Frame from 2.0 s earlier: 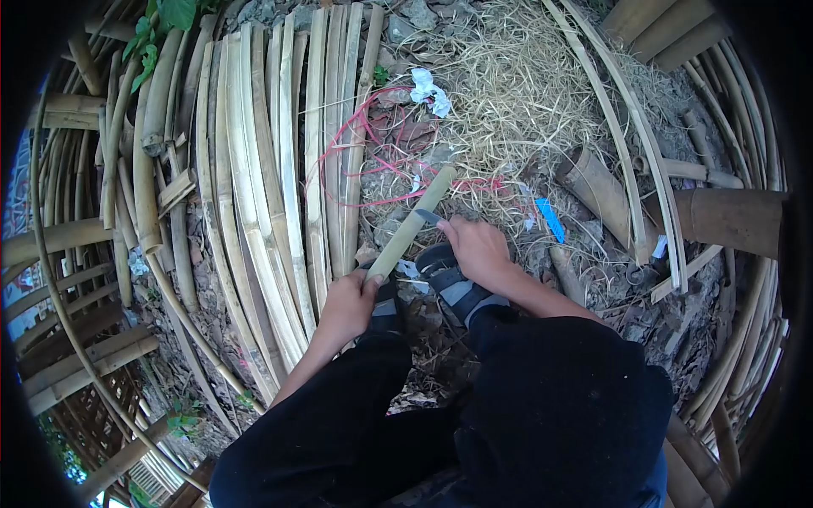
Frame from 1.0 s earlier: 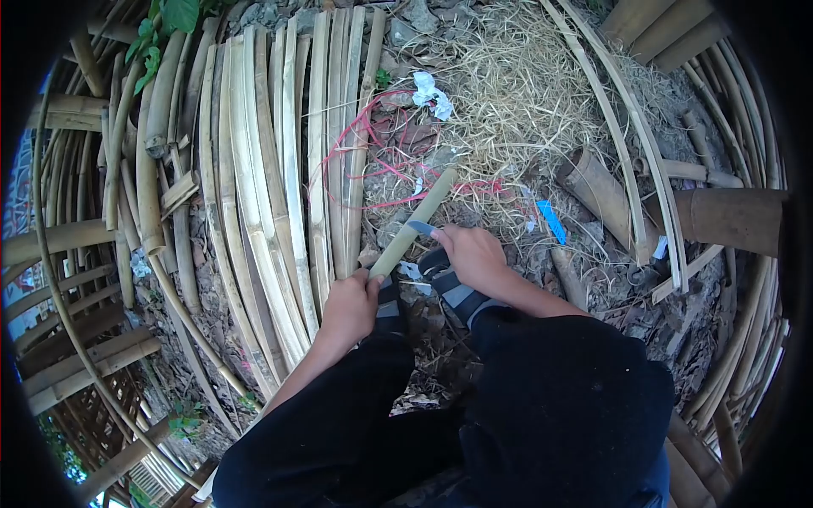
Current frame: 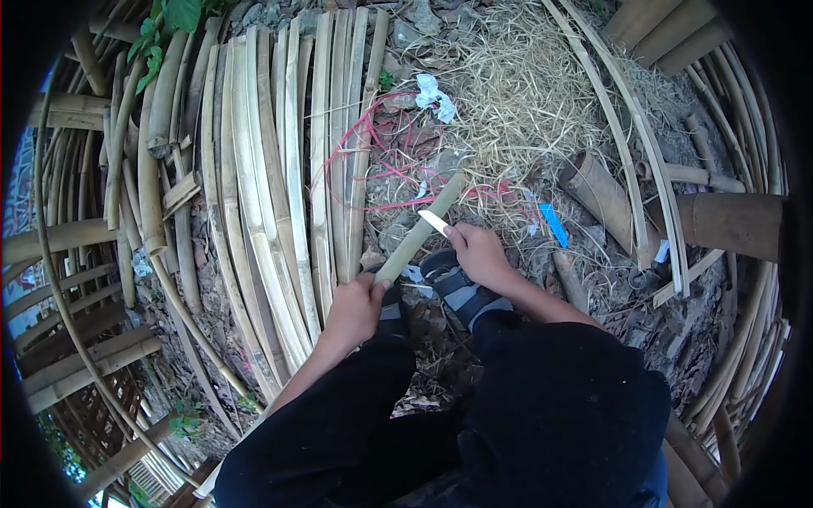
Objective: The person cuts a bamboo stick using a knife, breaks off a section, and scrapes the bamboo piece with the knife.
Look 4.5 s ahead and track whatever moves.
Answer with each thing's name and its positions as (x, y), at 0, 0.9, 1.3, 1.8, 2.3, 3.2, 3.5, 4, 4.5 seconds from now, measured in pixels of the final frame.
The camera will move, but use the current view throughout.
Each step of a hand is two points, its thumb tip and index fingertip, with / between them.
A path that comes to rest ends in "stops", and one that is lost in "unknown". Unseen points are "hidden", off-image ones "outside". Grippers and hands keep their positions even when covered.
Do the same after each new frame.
flat greenish bamboo strip: (415, 237) (418, 240) (420, 239) (421, 243) (419, 243) (403, 224) stops
small knife with green handle: (445, 229) (439, 236) (445, 233) (439, 242) (438, 247) (427, 214) (428, 216) (429, 210) (423, 220)
left hand: (383, 281)/(374, 292) (391, 282)/(385, 302) (391, 282)/(386, 302) (392, 285)/(386, 306) (389, 288)/(381, 309) (383, 269)/(388, 270) stops
right hand: (452, 228)/(458, 241) (452, 242)/(438, 225) (455, 245)/(443, 224) (456, 252)/(443, 232) (451, 259)/(438, 236) (440, 224)/(427, 205) (444, 227)/(426, 206) stops

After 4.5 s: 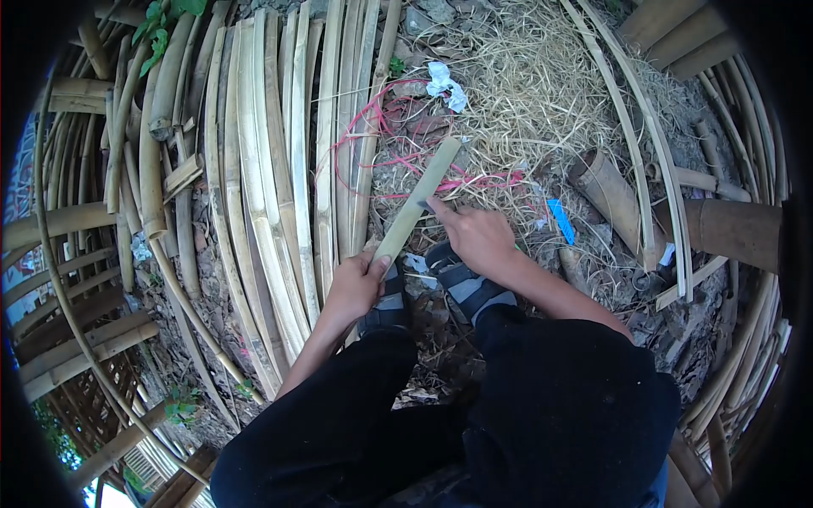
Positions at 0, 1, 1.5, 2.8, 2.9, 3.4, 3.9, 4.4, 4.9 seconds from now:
small knife with green handle: (431, 210) (429, 207) (425, 213) (423, 204) (426, 200) (428, 192) (427, 191) (448, 176) (451, 179)
left hand: (386, 258)/(389, 263) (387, 259)/(386, 269) (387, 257)/(381, 277) (383, 256)/(375, 271) (383, 256)/(374, 270) (384, 257)/(374, 270) (382, 257)/(371, 270) (389, 259)/(380, 261) (389, 257)/(380, 267)
right hand: (451, 220)/(434, 195) (445, 223)/(429, 199) (450, 226)/(428, 198) (452, 222)/(427, 192) (451, 224)/(426, 194) (450, 220)/(426, 188) (448, 218)/(426, 188) (462, 198)/(448, 176) (469, 190)/(460, 170)

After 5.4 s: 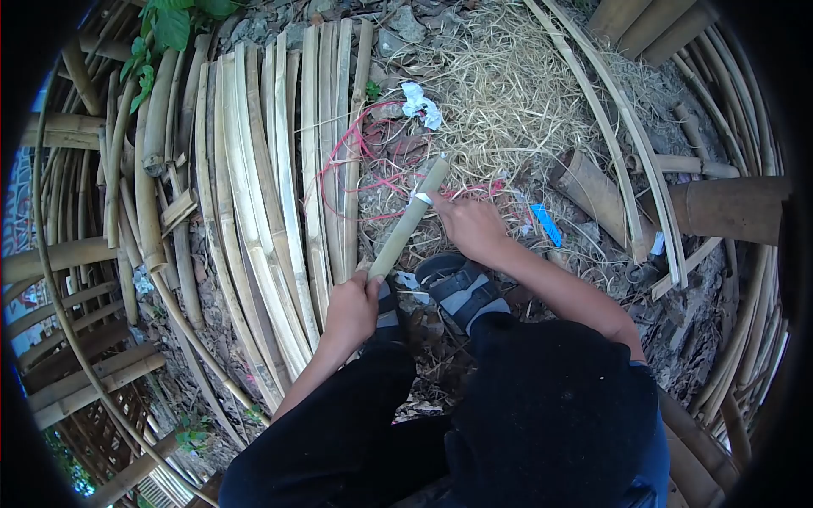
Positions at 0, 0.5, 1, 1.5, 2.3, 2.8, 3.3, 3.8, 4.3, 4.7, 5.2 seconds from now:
small knife with green handle: (431, 201) (436, 195) (451, 173) (443, 182) (453, 171) (449, 182) (444, 191) (444, 185) (445, 180) (431, 201) (430, 199)
right hand: (448, 208)/(436, 190) (454, 201)/(438, 183) (459, 189)/(446, 170) (462, 188)/(447, 168) (460, 185)/(450, 169) (458, 189)/(449, 173) (458, 198)/(447, 180) (455, 198)/(443, 182) (457, 198)/(442, 181) (451, 210)/(436, 189) (450, 216)/(432, 196)

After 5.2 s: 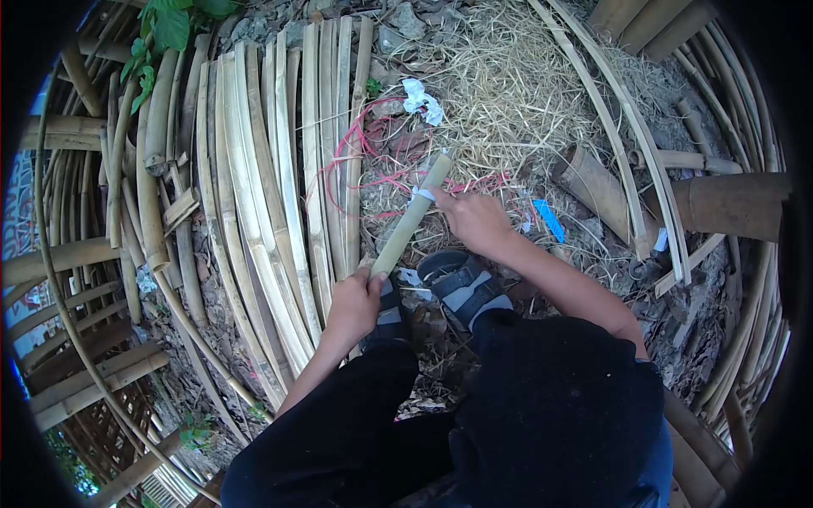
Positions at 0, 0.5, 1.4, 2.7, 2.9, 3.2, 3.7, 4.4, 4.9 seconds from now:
small knife with green handle: (432, 196) (443, 185) (460, 165) (459, 171) (455, 175) (457, 174) (455, 183) stops
right hand: (452, 212)/(434, 192) (453, 206)/(439, 185) (466, 183)/(455, 163) (466, 185)/(455, 167) (467, 191)/(454, 171) stops

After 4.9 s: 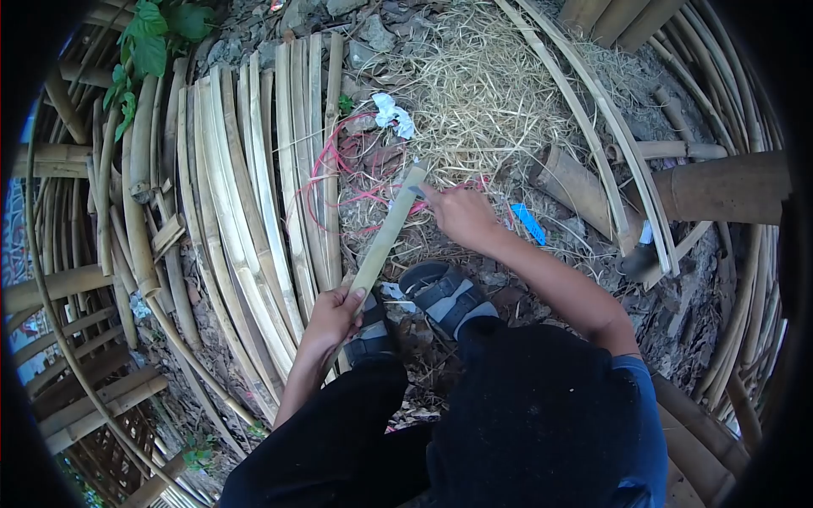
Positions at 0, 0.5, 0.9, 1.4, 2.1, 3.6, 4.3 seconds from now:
right hand: (441, 204)/(428, 183) (442, 200)/(429, 181) (444, 206)/(428, 183) (442, 200)/(429, 180) (437, 215)/(422, 194) (442, 219)/(425, 193) (447, 223)/(427, 193)

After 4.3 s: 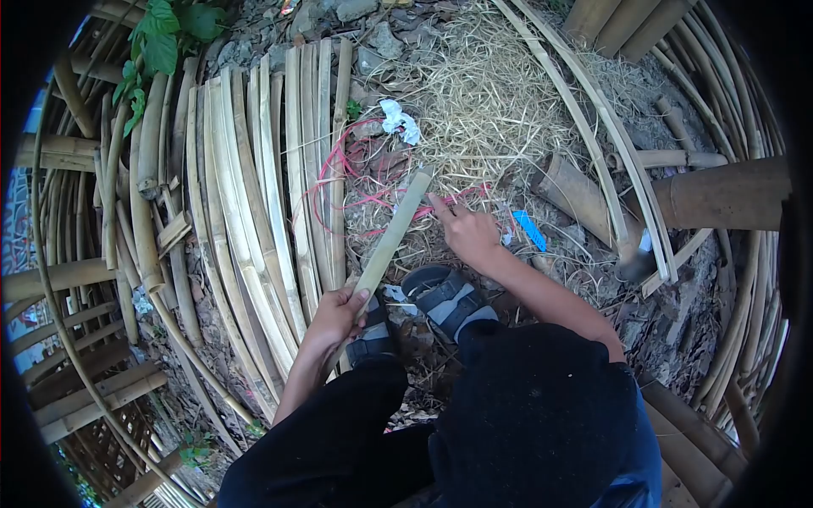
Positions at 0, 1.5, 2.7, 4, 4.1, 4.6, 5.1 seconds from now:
small knife with green handle: (431, 204) (429, 208) (421, 217) (427, 215) (429, 211) (429, 212) (426, 216)
right hand: (450, 228)/(431, 198) (450, 234)/(429, 201) (446, 234)/(423, 203) (435, 221)/(423, 206) stops

